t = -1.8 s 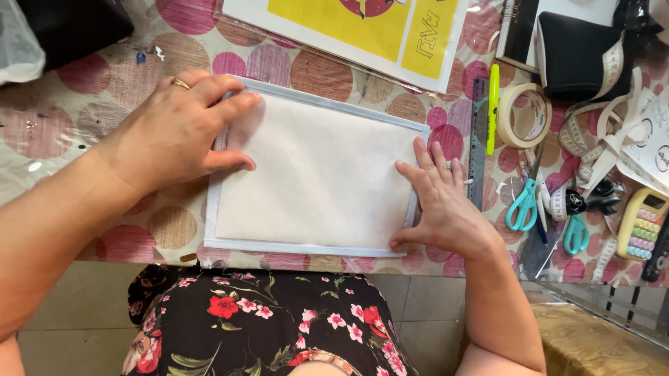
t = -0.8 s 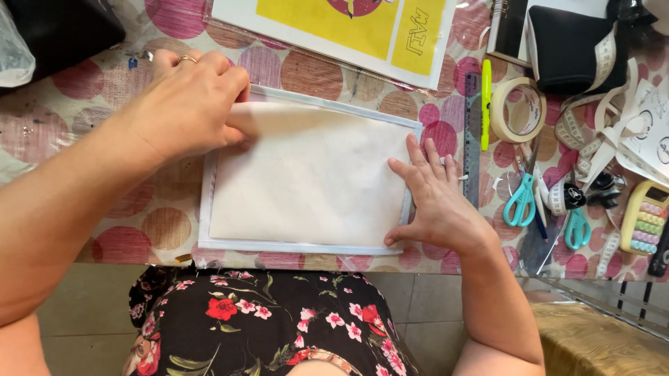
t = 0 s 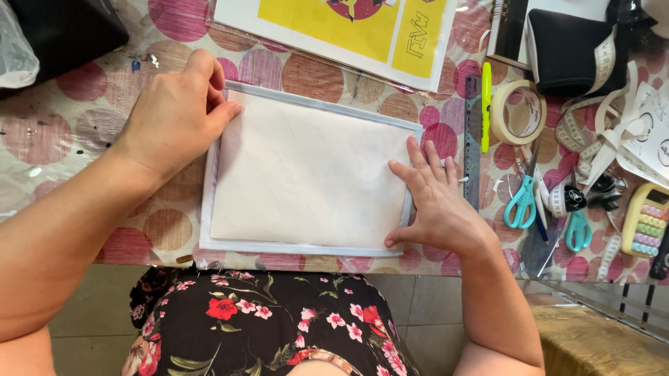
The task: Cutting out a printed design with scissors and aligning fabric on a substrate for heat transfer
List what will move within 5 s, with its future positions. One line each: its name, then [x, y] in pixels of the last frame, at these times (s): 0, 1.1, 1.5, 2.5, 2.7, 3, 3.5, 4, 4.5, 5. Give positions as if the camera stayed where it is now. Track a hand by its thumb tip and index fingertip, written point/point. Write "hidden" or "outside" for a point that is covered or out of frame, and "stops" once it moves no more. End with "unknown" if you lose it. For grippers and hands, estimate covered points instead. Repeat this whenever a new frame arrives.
left hand: [235, 107]/[215, 87] [242, 113]/[242, 100] [277, 190]/[284, 149] [276, 208]/[286, 150] [274, 208]/[285, 150] [272, 208]/[283, 151] [274, 205]/[282, 149] [272, 202]/[280, 153] [273, 204]/[281, 150] outside
right hand: [388, 248]/[392, 166] [388, 246]/[393, 166] [388, 246]/[393, 165] [390, 246]/[396, 167] [384, 226]/[408, 162] [390, 180]/[418, 158] [355, 174]/[374, 137] [333, 191]/[355, 137] [336, 188]/[363, 127] outside

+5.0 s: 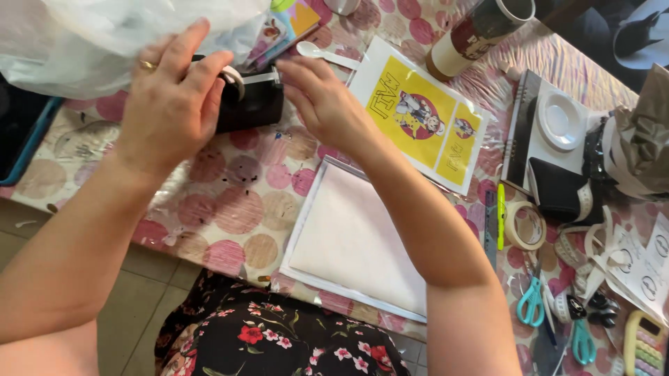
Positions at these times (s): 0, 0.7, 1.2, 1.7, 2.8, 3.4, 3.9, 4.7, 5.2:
small piece of tape: hidden hidden [387, 150] [374, 169] [353, 173] hidden hidden hidden hidden
small piece of tape: hidden hidden hidden hidden hidden hidden [276, 79] [412, 189] [390, 187]
left hand: [225, 85]/[229, 60] [245, 91]/[251, 79] [333, 222]/[349, 193] [354, 229]/[361, 208] [350, 230]/[355, 202] [232, 97]/[235, 68] [248, 97]/[256, 73] [365, 228]/[378, 205] [373, 232]/[385, 211]
right hand: [290, 93]/[278, 71] [299, 86]/[304, 93] [385, 148]/[383, 143] [371, 169]/[372, 166] [356, 178]/[364, 161] [258, 69]/[263, 72] [301, 85]/[297, 85] [413, 192]/[413, 187] [394, 189]/[396, 190]

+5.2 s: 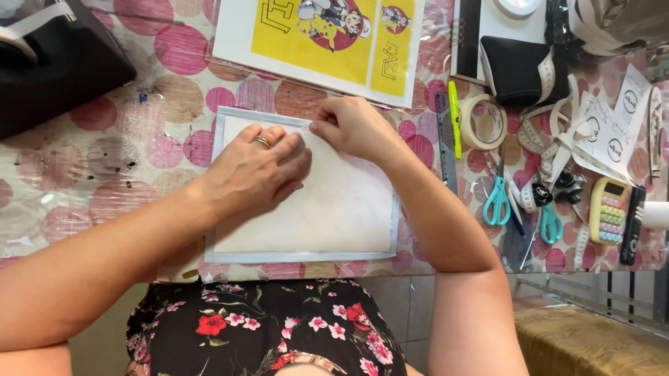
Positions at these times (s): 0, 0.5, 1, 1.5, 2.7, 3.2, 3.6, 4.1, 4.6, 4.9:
small piece of tape: hidden hidden hidden [79, 11] [419, 127] [419, 125] [402, 137] [381, 137] [388, 140] hidden
left hand: [302, 185]/[310, 156] [304, 186]/[317, 152] [23, 48]/[16, 20] [19, 54]/[21, 21] [366, 217]/[384, 175] [368, 215]/[388, 174] [369, 215]/[388, 173] [372, 214]/[390, 171] [367, 214]/[389, 175] [283, 142]/[297, 107]
right hand: [316, 127]/[319, 126] [323, 132]/[332, 118] [52, 2]/outside outside/[114, 9] [408, 147]/[415, 121] [406, 144]/[414, 120] [402, 137]/[402, 133] [385, 139]/[388, 139] [396, 145]/[409, 135] [267, 75]/[276, 73]

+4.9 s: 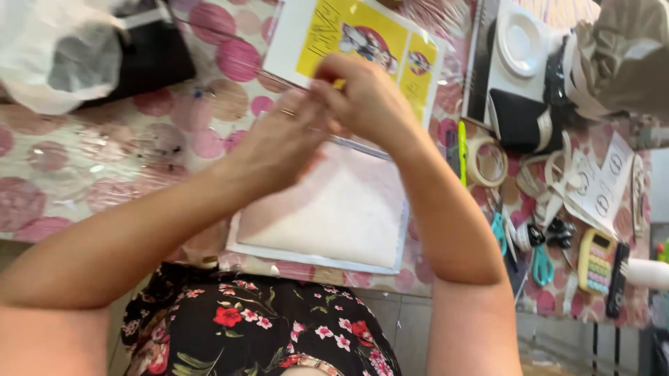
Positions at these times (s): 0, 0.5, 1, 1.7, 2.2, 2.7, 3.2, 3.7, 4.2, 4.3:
small piece of tape: hidden hidden hidden [304, 214] [304, 246] [311, 256] [322, 260] [380, 252] [391, 258] [386, 258]
left hand: [310, 148]/[327, 120] [90, 38]/[93, 8] [95, 54]/[125, 15] [261, 230]/[279, 223] [253, 266]/[268, 245] [257, 262]/[270, 244] [242, 254]/[252, 239] [240, 255]/[255, 234] [218, 252]/[235, 243] [217, 252]/[236, 242]
right hand: [311, 88]/[318, 88] [143, 17]/[157, 22] [253, 66]/[234, 40] [310, 209]/[307, 206] [305, 250]/[305, 241] [306, 262]/[307, 244] [319, 266]/[321, 250] [364, 273]/[386, 249] [379, 275]/[399, 252] [379, 272]/[392, 252]

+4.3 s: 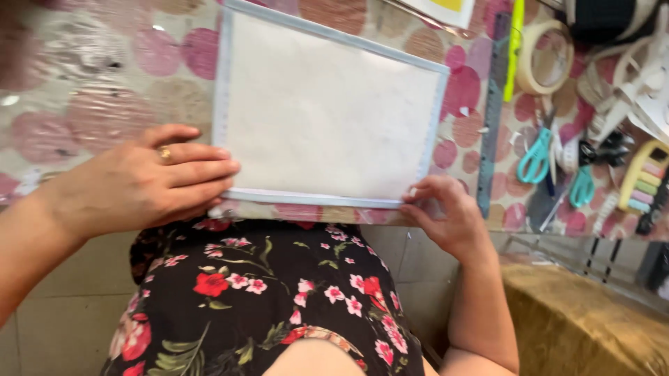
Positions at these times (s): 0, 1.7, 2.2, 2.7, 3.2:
left hand: [207, 200]/[229, 186] [71, 40]/outside unknown
right hand: [403, 208]/[420, 186] outside unknown

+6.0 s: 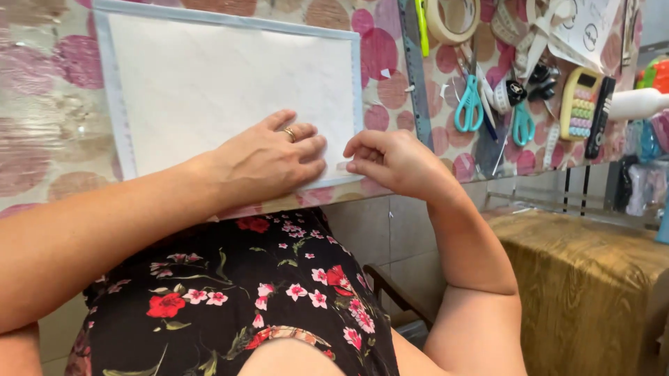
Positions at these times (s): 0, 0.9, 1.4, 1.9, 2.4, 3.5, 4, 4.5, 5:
small piece of tape: [343, 166] [359, 173] [342, 170] hidden hidden hidden hidden hidden hidden
left hand: [307, 173]/[320, 165] [313, 174]/[334, 171] [314, 177]/[335, 167] [311, 136]/[325, 75] [308, 141]/[322, 82] [295, 171]/[325, 179] outside outside outside
right hand: [352, 167]/[348, 157] [365, 172]/[360, 170] [351, 168]/[351, 165] [324, 99]/[327, 62] [344, 105]/[347, 88] [360, 174]/[371, 166] outside outside outside

